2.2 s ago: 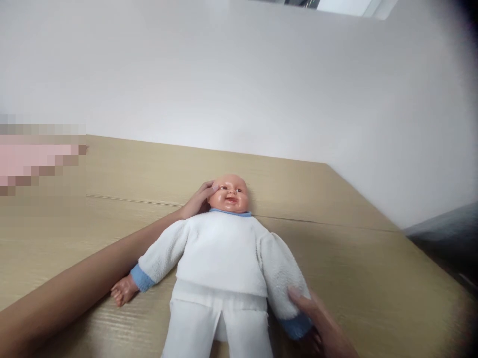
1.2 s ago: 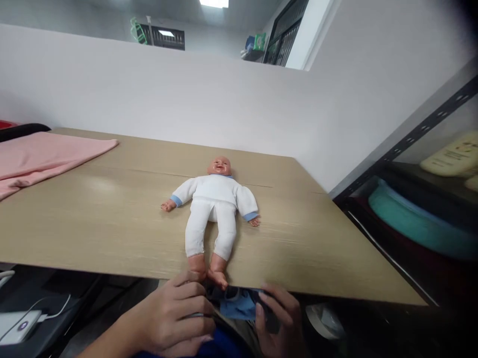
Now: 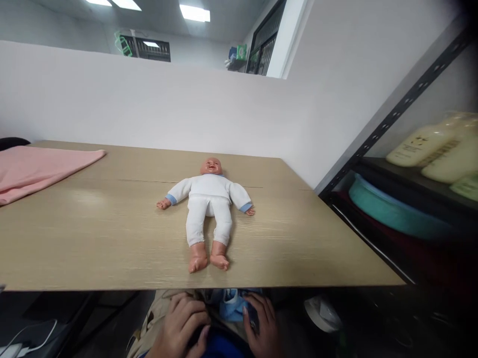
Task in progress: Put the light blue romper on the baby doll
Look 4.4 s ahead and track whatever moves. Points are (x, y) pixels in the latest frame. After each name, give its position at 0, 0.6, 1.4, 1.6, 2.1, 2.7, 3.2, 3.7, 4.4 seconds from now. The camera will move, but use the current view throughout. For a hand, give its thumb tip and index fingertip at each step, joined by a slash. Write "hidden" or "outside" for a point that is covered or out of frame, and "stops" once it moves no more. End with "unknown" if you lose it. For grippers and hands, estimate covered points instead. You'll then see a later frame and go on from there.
light blue romper: (233, 304) (237, 324) outside (246, 329) (233, 318) (213, 307) (181, 296) (171, 315) (181, 315)
left hand: (199, 323)/(208, 324) (219, 337)/(225, 331) outside/(233, 306) (224, 283)/(224, 272) (209, 251)/(210, 226) (212, 270)/(211, 249) (188, 237)/(193, 252) (185, 287)/(196, 256) (174, 297)/(182, 290)
right hand: (249, 308)/(244, 299) (258, 321)/(256, 297) (239, 330)/(236, 313) (241, 280)/(240, 235) (230, 262)/(242, 258) (218, 252)/(217, 250) (204, 272)/(193, 247) (194, 325)/(180, 299) (204, 313)/(190, 289)

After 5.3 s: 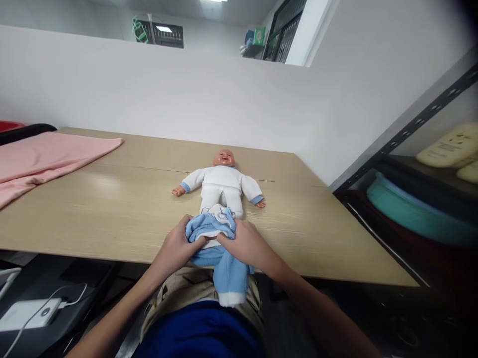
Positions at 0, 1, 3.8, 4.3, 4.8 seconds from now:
light blue romper: (218, 249) (220, 255) (234, 219) (232, 215) (237, 233)
left hand: (209, 235)/(201, 229) (202, 253)/(205, 224) (222, 223)/(225, 221) (229, 214)/(230, 211) (235, 228)/(239, 221)

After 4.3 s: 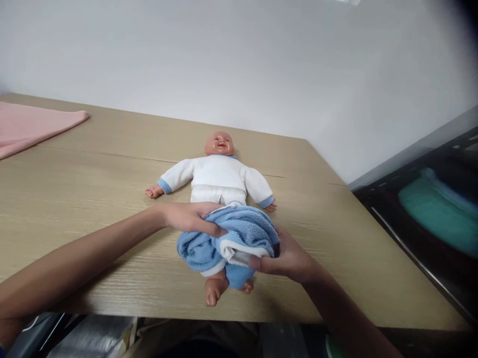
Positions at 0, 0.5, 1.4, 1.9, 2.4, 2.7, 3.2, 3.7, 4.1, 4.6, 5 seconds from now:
baby doll: (218, 186) (218, 187) (218, 187) (219, 188) (218, 190) (219, 190) (219, 190) (219, 190) (222, 191) (221, 192) (223, 196)
light blue romper: (230, 244) (236, 264) (235, 265) (229, 259) (223, 251) (226, 255) (221, 248) (219, 230) (220, 218) (221, 220) (222, 215)
left hand: (225, 243)/(227, 233) (234, 258)/(239, 243) (237, 276)/(239, 242) (232, 257)/(238, 236) (231, 267)/(231, 252) (244, 268)/(231, 242) (190, 250)/(189, 239) (196, 213)/(191, 213) (197, 190)/(191, 192) (195, 195)/(195, 198) (199, 186)/(195, 190)
right hand: (248, 268)/(230, 227) (236, 280)/(243, 246) (246, 272)/(253, 258) (238, 270)/(250, 252) (253, 257)/(249, 241) (257, 255)/(251, 243) (245, 228)/(244, 227) (243, 205)/(244, 210) (241, 189)/(243, 192) (249, 197)/(245, 195) (247, 196)/(253, 202)

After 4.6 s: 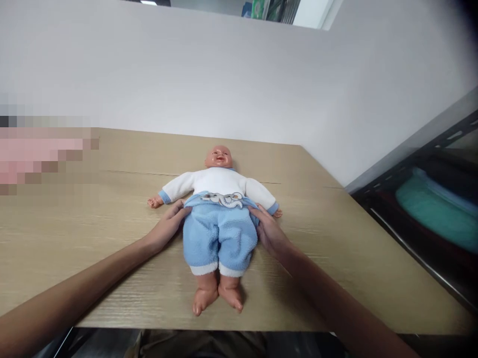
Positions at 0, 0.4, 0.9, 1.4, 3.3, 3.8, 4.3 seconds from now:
left hand: (195, 206)/(195, 209) (198, 197)/(195, 200) (198, 195)/(196, 198) (196, 192)/(196, 196) (189, 196)/(192, 198) (193, 191)/(195, 194) (192, 187)/(193, 193)

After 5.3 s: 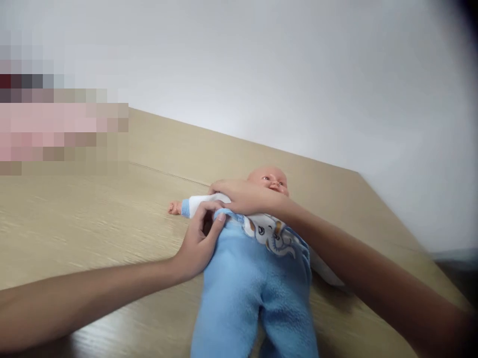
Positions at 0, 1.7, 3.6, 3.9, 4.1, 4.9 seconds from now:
baby doll: (263, 255) (251, 254) (253, 247) stops
light blue romper: (260, 283) (248, 283) (247, 276) stops
left hand: (225, 212)/(224, 214) (209, 202)/(209, 206) (244, 195)/(237, 194) unknown
right hand: (216, 205)/(209, 204) (232, 210)/(233, 215) (253, 205)/(257, 203) (253, 204)/(258, 201) (250, 200)/(255, 196) (302, 251)/(304, 224)

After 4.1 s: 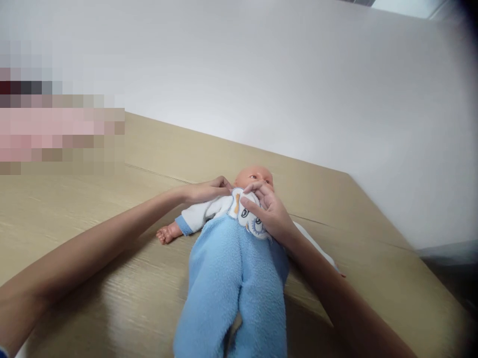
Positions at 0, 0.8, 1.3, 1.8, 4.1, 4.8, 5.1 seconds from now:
light blue romper: (238, 273) (237, 275) (233, 279) (235, 282) (229, 281) stops
left hand: (232, 194)/(230, 189) (236, 190)/(231, 188) (292, 228)/(286, 222) (307, 241)/(304, 240) (263, 208)/(275, 209) (266, 213)/(275, 211) (287, 228)/(289, 226)
right hand: (238, 197)/(244, 194) (290, 247)/(293, 221) (334, 259)/(343, 242) (278, 236)/(287, 228) (278, 229)/(278, 208) (322, 262)/(323, 243) (321, 263)/(322, 240)

